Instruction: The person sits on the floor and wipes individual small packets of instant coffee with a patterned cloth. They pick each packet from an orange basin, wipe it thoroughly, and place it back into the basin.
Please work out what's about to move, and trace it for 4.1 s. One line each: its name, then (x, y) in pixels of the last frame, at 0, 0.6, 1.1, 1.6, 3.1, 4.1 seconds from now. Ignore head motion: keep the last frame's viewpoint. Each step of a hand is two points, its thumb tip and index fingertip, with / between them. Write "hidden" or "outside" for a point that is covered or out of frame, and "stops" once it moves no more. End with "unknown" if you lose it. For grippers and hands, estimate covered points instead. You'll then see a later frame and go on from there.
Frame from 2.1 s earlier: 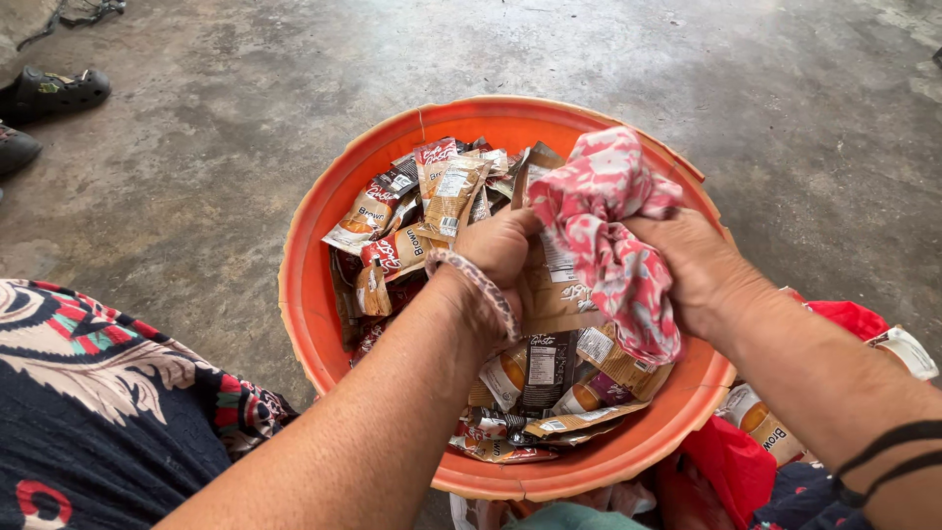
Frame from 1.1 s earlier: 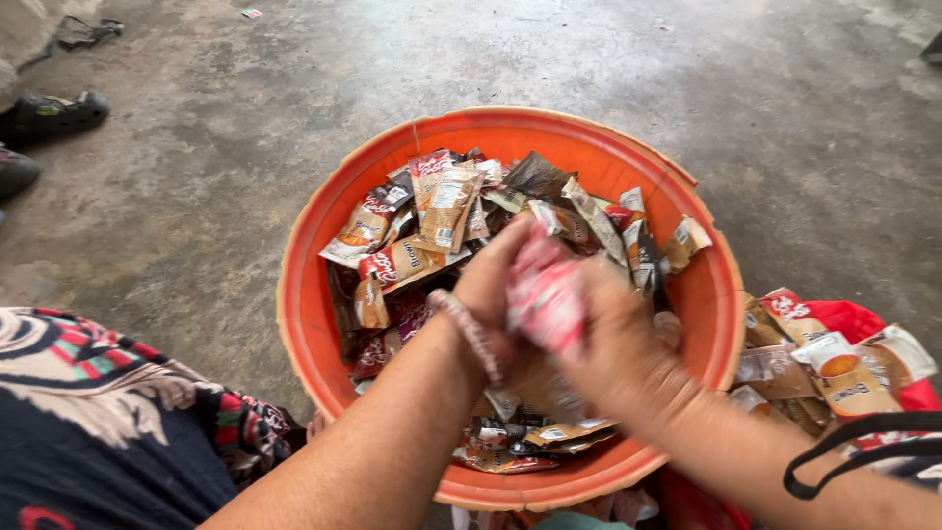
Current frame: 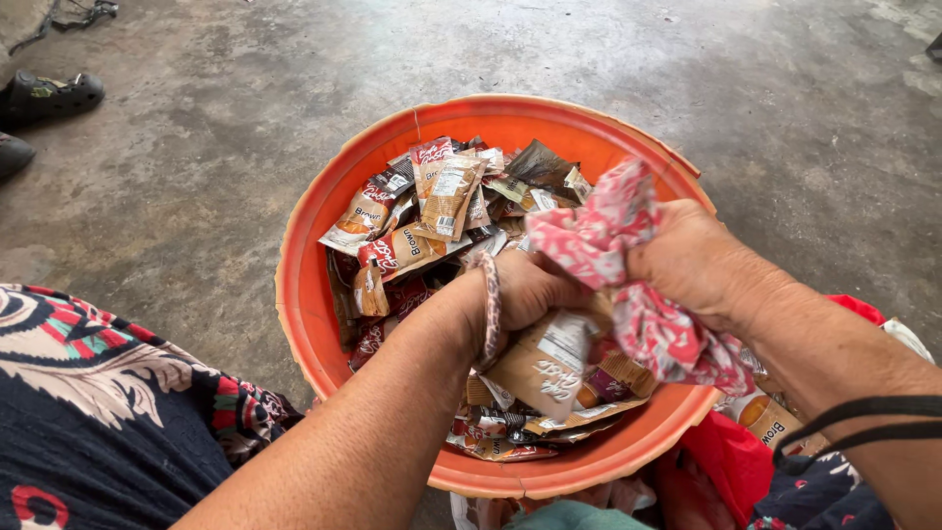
pink and white patterned cloth: (626, 272) (693, 267) (822, 302) outside (599, 375) (625, 266)
brown coffee packet: (548, 361) (592, 300) (718, 312) (816, 275) hidden hidden
purple and black coffee packet: hidden hidden hidden hidden (532, 371) (557, 191)
left hand: (602, 308)/(604, 298) (576, 286)/(565, 288) (667, 308)/(658, 293) (758, 283)/(733, 260) (486, 349)/(506, 358) (505, 154)/(521, 166)
right hand: (608, 264)/(597, 254) (664, 249)/(661, 240) (798, 275)/(795, 266) outside (575, 363)/(581, 346) (602, 225)/(594, 219)

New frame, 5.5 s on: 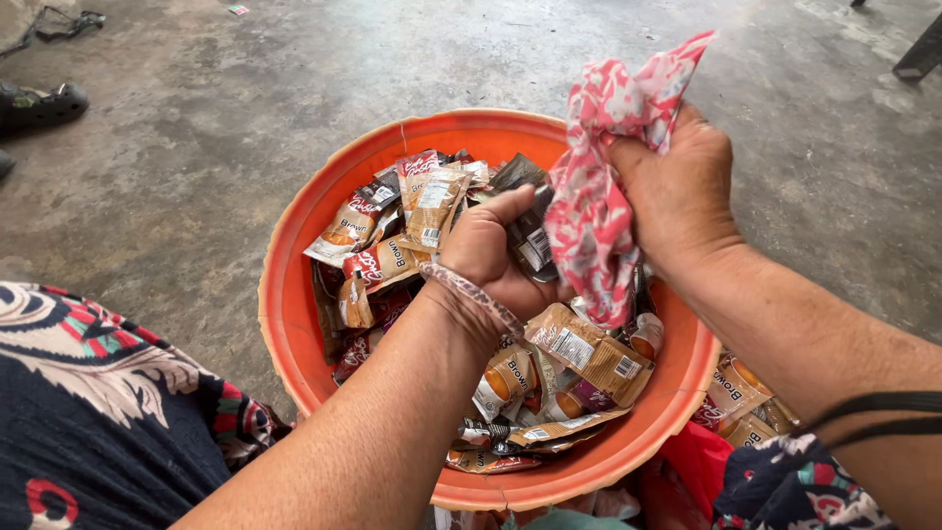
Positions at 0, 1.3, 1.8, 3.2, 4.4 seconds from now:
pink and white patterned cloth: (603, 177) (600, 247) (554, 247) (521, 242) (552, 234)
purple and black coffee packet: (533, 238) (530, 231) (489, 247) (485, 257) (501, 224)
left hand: (533, 184)/(570, 178) (494, 180)/(553, 184) (451, 161)/(544, 163) (488, 153)/(557, 174) (499, 146)/(550, 153)
right hand: (600, 136)/(604, 112) (582, 226)/(587, 224) (546, 245)/(548, 234) (515, 239)/(498, 207) (539, 211)/(528, 188)

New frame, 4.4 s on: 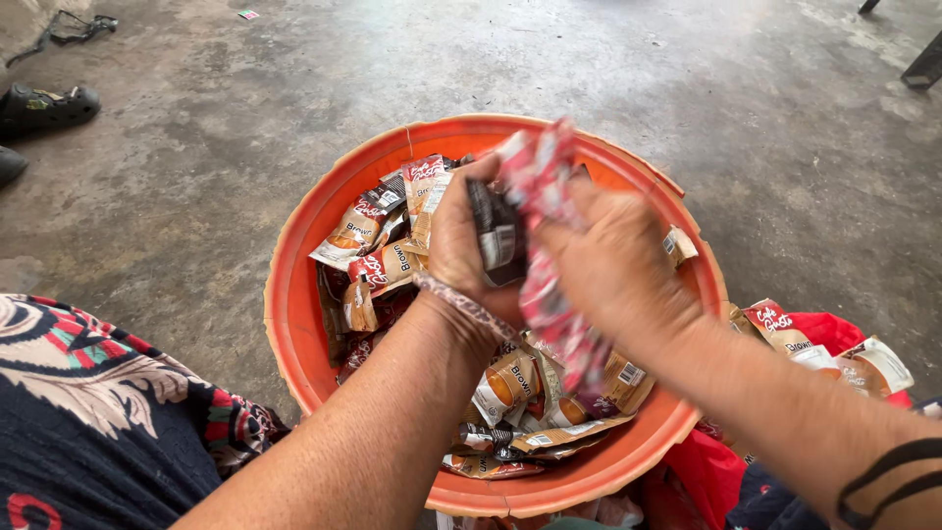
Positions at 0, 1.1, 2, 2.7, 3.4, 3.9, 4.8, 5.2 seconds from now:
pink and white patterned cloth: (549, 243) (529, 236) (559, 245) (550, 313) (704, 247) (663, 216) (510, 252) (516, 247)
purple and black coffee packet: (497, 233) (495, 246) (514, 248) (533, 234) (551, 221) (546, 247) (514, 269) (500, 279)
left hand: (494, 155)/(545, 161) (481, 186)/(521, 170) (498, 177)/(545, 191) (457, 184)/(510, 186) (445, 197)/(495, 206) (488, 204)/(587, 184) (448, 154)/(512, 167) (427, 164)/(530, 162)
right hand: (535, 219)/(524, 197) (537, 243)/(529, 216) (551, 232)/(551, 211) (505, 266)/(501, 275) (659, 199)/(628, 186) (646, 185)/(644, 183) (513, 267)/(504, 216) (517, 268)/(511, 241)

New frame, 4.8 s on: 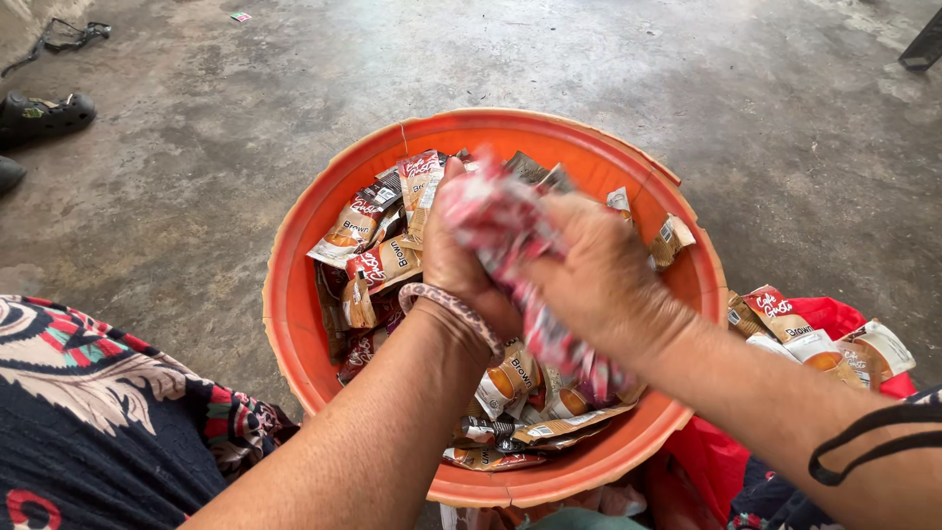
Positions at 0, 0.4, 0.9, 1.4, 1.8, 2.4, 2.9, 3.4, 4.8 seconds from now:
pink and white patterned cloth: (508, 243) (514, 238) (552, 201) (551, 218) (487, 260) (523, 236) (553, 228) (574, 229) (524, 275)
purple and black coffee packet: (512, 261) (499, 270) (535, 243) (521, 244) (552, 191) (509, 266) (523, 267) (506, 253) (453, 246)
left hand: (444, 146)/(508, 159) (424, 156)/(526, 153) (508, 169)/(556, 176) (492, 156)/(548, 168) (438, 126)/(496, 165) (461, 149)/(540, 160) (508, 149)/(559, 173) (514, 192)/(544, 218) (438, 166)/(524, 175)
right hand: (511, 258)/(501, 207) (515, 258)/(509, 232) (559, 208)/(565, 196) (559, 217)/(565, 202) (501, 279)/(487, 239) (525, 239)/(525, 214) (549, 225)/(556, 211) (561, 221)/(556, 215) (504, 276)/(489, 246)

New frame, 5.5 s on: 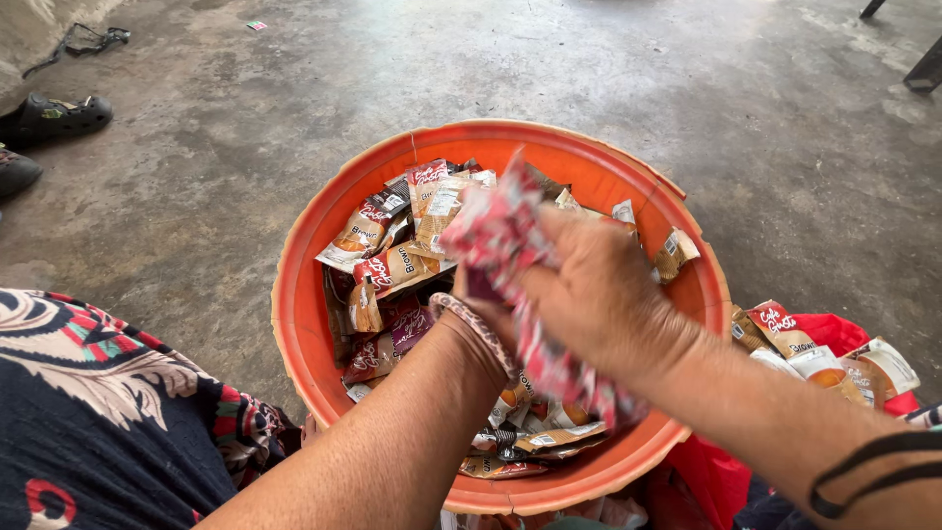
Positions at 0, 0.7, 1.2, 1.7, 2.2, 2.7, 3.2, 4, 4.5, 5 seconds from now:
pink and white patterned cloth: (508, 265) (581, 229) (593, 244) (608, 246) (597, 238) (559, 232) (541, 267) (634, 223) (625, 237) (636, 210)
purple and black coffee packet: (483, 283) (523, 246) (528, 262) (549, 271) (536, 256) (526, 259) (504, 273) (552, 262) (557, 269) (568, 275)
left hand: (511, 182)/(580, 205) (508, 179)/(554, 178) (519, 192)/(555, 190) (548, 206)/(566, 211) (498, 163)/(566, 180) (496, 179)/(557, 191) (507, 203)/(542, 196) (542, 205)/(589, 219) (562, 218)/(601, 220) (577, 243)/(599, 255)
right hand: (512, 267)/(501, 235) (566, 213)/(574, 206) (585, 219)/(589, 208) (599, 224)/(600, 220) (582, 216)/(587, 202) (550, 235)/(557, 212) (536, 262)/(541, 245) (609, 224)/(603, 198) (603, 246)/(589, 221) (616, 200)/(616, 179)

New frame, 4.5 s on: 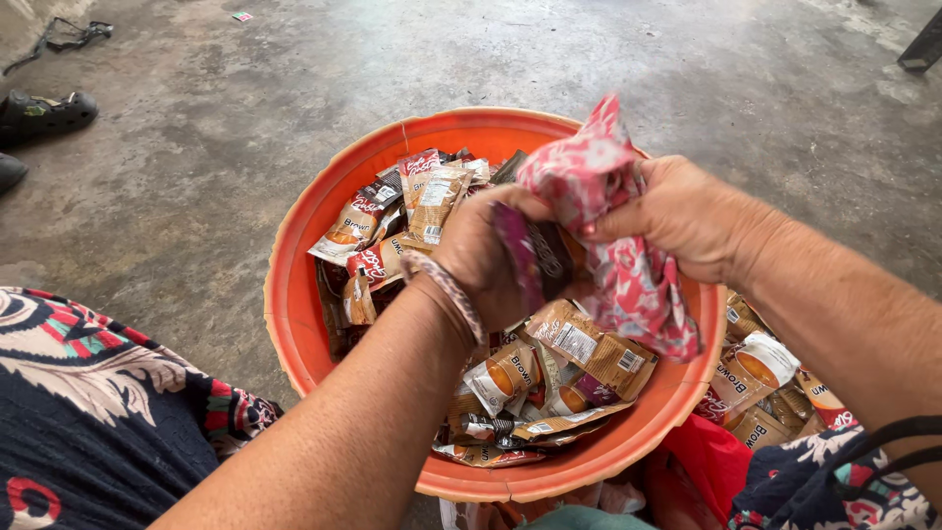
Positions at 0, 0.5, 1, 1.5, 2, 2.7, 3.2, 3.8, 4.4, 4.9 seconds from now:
pink and white patterned cloth: (611, 221) (621, 193) (626, 192) (628, 191) (626, 283) (689, 309) (831, 276) (698, 311) (582, 348) (572, 370)
purple and black coffee packet: (542, 255) (554, 262) (570, 265) (561, 257) (548, 328) (617, 332) (712, 311) hidden hidden hidden
left hand: (544, 202)/(585, 204) (562, 229)/(585, 240) (566, 232)/(571, 239) (556, 222)/(562, 222) (556, 308)/(563, 297) (599, 325)/(604, 300) (697, 313)/(690, 295) (634, 301)/(624, 289) (436, 411)/(449, 332) (469, 372)/(460, 348)
right hand: (588, 231)/(574, 206) (601, 183)/(601, 161) (602, 189)/(599, 159) (617, 180)/(615, 164) (593, 267)/(583, 251) (677, 287)/(671, 285) (857, 260)/(875, 260) (688, 295)/(690, 279) (567, 342)/(589, 316) (551, 362)/(574, 332)

